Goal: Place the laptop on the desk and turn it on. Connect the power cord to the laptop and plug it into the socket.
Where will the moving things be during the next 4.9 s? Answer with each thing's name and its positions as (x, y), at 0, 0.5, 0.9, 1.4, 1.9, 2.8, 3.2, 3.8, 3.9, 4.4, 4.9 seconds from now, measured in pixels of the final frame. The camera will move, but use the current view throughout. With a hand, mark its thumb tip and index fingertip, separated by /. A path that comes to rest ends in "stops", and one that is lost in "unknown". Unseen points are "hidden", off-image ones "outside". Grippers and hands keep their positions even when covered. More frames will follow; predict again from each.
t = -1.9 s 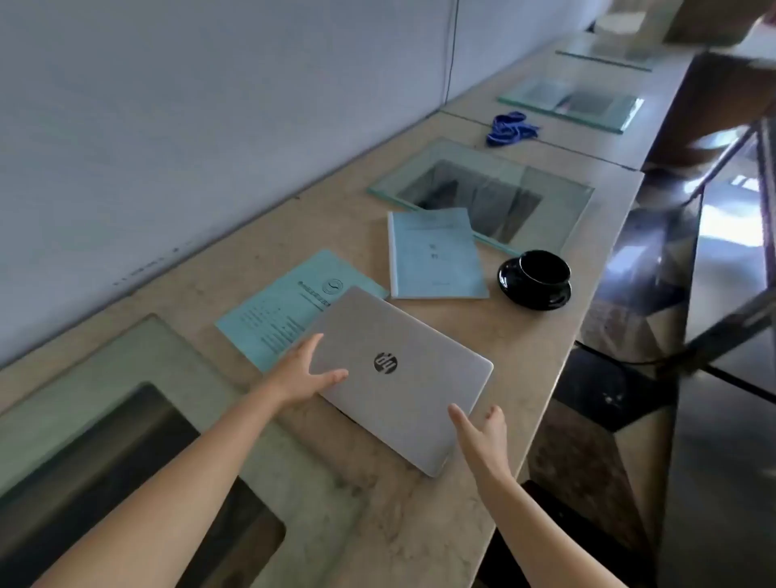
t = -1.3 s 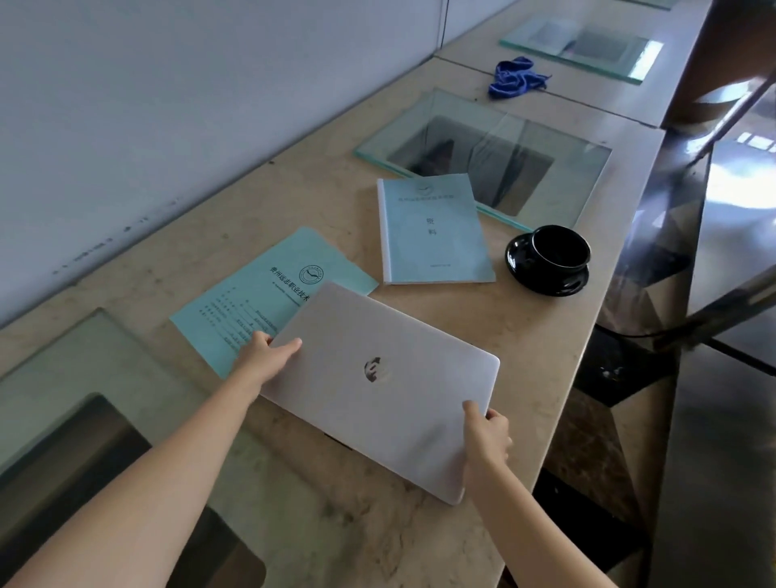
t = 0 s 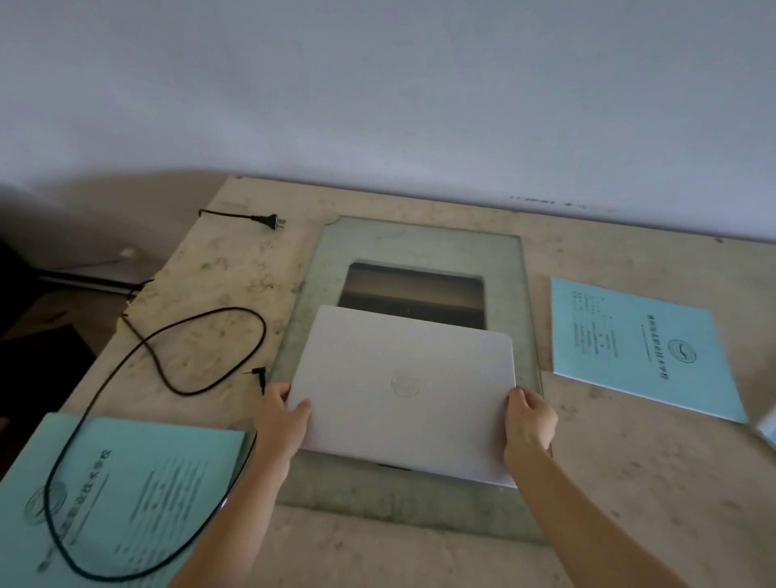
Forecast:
silver HP laptop: (406, 394) (402, 390) (400, 393) (402, 391) (402, 389) (407, 344) (411, 339) (410, 337) stops
left hand: (304, 401)/(292, 391) (309, 402)/(297, 390) (316, 405)/(295, 391) (326, 450)/(287, 381) (316, 448)/(295, 384) (321, 424)/(306, 348) (321, 424)/(305, 347) (316, 421)/(300, 357) (303, 413)/(289, 361) (194, 462)/(173, 414) (227, 443)/(218, 402)
right hand: (518, 399)/(501, 399) (508, 401)/(493, 397) (493, 400)/(496, 409) (398, 469)/(408, 390) (405, 457)/(405, 405) (440, 238)/(442, 235) (443, 203)/(444, 198) (424, 203)/(428, 184) (376, 224)/(372, 205) (245, 394)/(256, 364) (268, 382)/(254, 373)

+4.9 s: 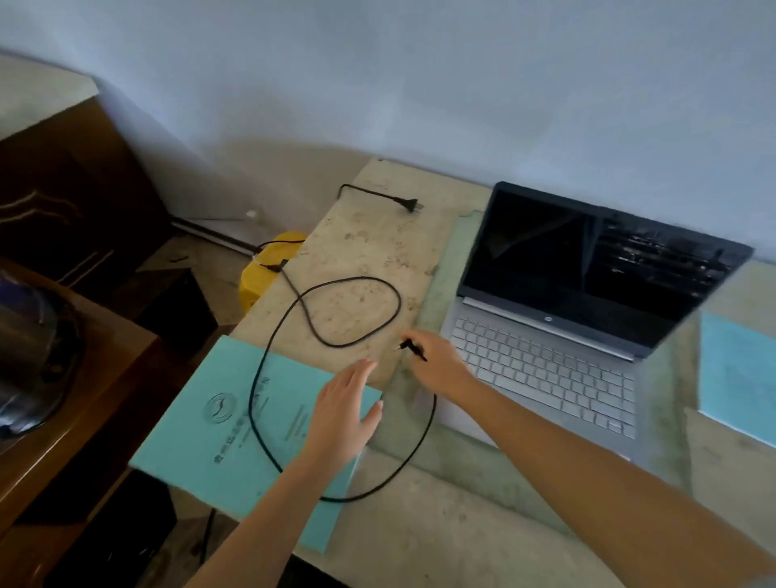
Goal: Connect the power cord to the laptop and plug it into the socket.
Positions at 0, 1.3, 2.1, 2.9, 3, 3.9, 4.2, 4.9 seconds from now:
black power cord with adapter: (309, 321) (355, 391) (343, 385) (332, 387) (330, 389) (326, 330) stops
left hand: (380, 397)/(373, 358) (614, 432)/(620, 359) (619, 431)/(611, 362) (614, 432)/(614, 361) (615, 433)/(612, 361) (557, 442)/(551, 396) (470, 431)/(460, 377) (94, 366)/(63, 310)
right hand: (414, 352)/(399, 341) (664, 371)/(662, 368) (659, 382)/(661, 378) (643, 373)/(653, 375) (642, 374)/(653, 376) (601, 352)/(612, 322) (479, 395)/(485, 350) (173, 336)/(198, 288)

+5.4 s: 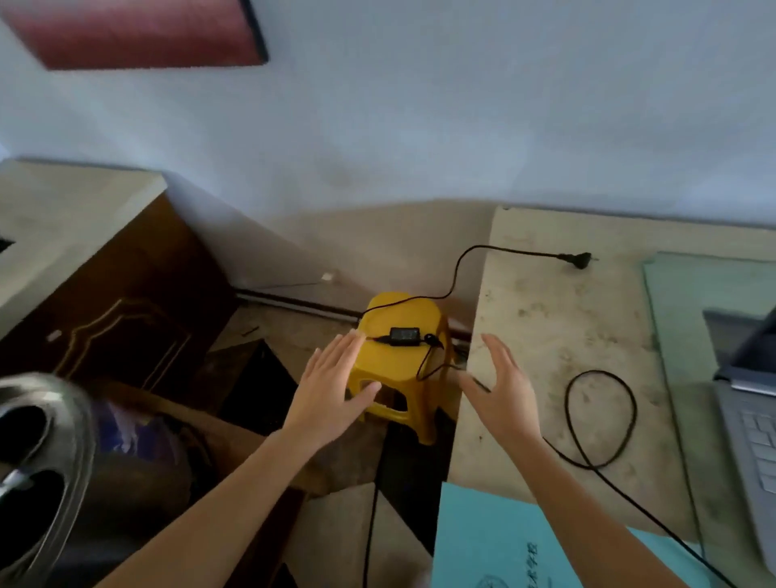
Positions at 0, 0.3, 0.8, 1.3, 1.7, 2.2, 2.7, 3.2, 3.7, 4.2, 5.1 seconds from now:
black power cord with adapter: (455, 366) (455, 366) (480, 386) (414, 222) (346, 229) (297, 237) (342, 311) (338, 332) (342, 336) stops
left hand: (380, 378)/(362, 328) (502, 297)/(501, 258) (565, 276)/(573, 253) (481, 232)/(485, 225) (352, 211)/(349, 204) (228, 210)/(238, 212) (293, 275)/(291, 269) (311, 302)/(309, 300) (322, 290)/(320, 288) (325, 288)/(322, 288) (331, 282)/(316, 279)
right hand: (460, 370)/(484, 333) (520, 341)/(556, 311) (514, 344)/(554, 326) (477, 278)/(500, 257) (386, 220)/(386, 198) (317, 228)/(313, 211) (350, 268)/(348, 253) (355, 278)/(341, 263) (375, 270)/(348, 255) (376, 270)/(349, 256) (368, 275)/(348, 260)

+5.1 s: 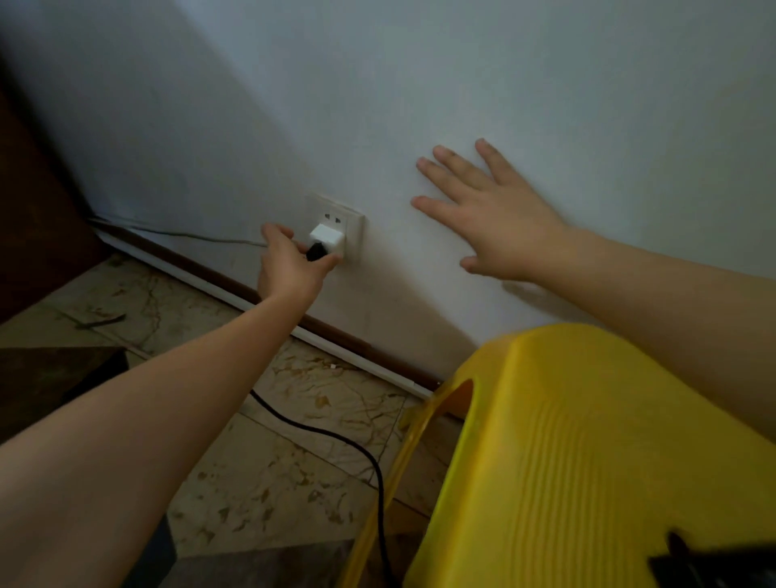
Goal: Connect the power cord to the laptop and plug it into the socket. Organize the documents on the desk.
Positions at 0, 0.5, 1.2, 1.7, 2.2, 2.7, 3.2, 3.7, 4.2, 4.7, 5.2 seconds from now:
left hand: (335, 251)/(291, 232) (242, 231)/(204, 224) (203, 287)/(226, 265) outside unknown
right hand: (465, 256)/(419, 189) (356, 247)/(342, 138) (419, 304)/(410, 195) (540, 153)/outside unknown

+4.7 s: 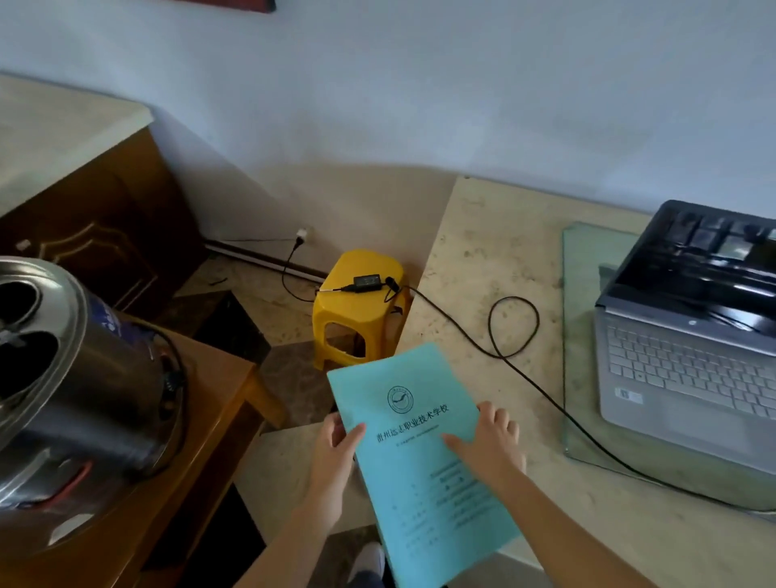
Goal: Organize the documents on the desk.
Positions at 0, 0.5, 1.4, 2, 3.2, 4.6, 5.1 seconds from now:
teal booklet: (424, 461) (440, 451) outside outside outside stops
left hand: (368, 424)/(358, 415) (412, 411)/(420, 402) outside outside outside outside outside
right hand: (442, 434)/(478, 408) (501, 449)/(502, 436) outside outside outside outside outside

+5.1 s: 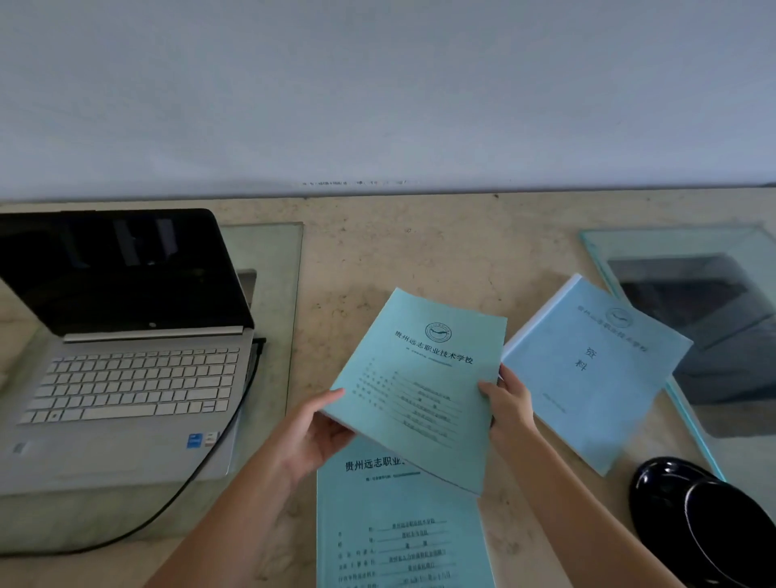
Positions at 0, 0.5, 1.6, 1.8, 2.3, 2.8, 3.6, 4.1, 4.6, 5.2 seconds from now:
teal booklet: (400, 527) (400, 527) hidden hidden hidden hidden hidden hidden hidden (410, 419)
teal booklet: (421, 386) (415, 489) (392, 500) (392, 500) (392, 500) (392, 500) hidden hidden hidden (408, 422)
light blue booklet with white spine: (594, 366) (594, 366) (594, 366) (594, 366) (580, 364) (554, 368) (406, 508) (409, 513) (411, 508) (402, 444)
left hand: (349, 395)/(361, 395) (342, 516)/(344, 527) (378, 439)/(370, 445) (464, 386)/(456, 372) (536, 331)/(527, 331) (536, 339)/(527, 329) (331, 493)/(335, 504) (333, 498)/(306, 533) (341, 467)/(333, 458) (341, 430)/(344, 392)
right hand: (481, 392)/(476, 365) (469, 469)/(457, 429) (514, 434)/(519, 406) (611, 388)/(623, 381) (647, 388)/(636, 393) (605, 379)/(600, 391) (464, 458)/(465, 444) (467, 470)/(466, 449) (470, 472)/(457, 460) (461, 417)/(456, 403)

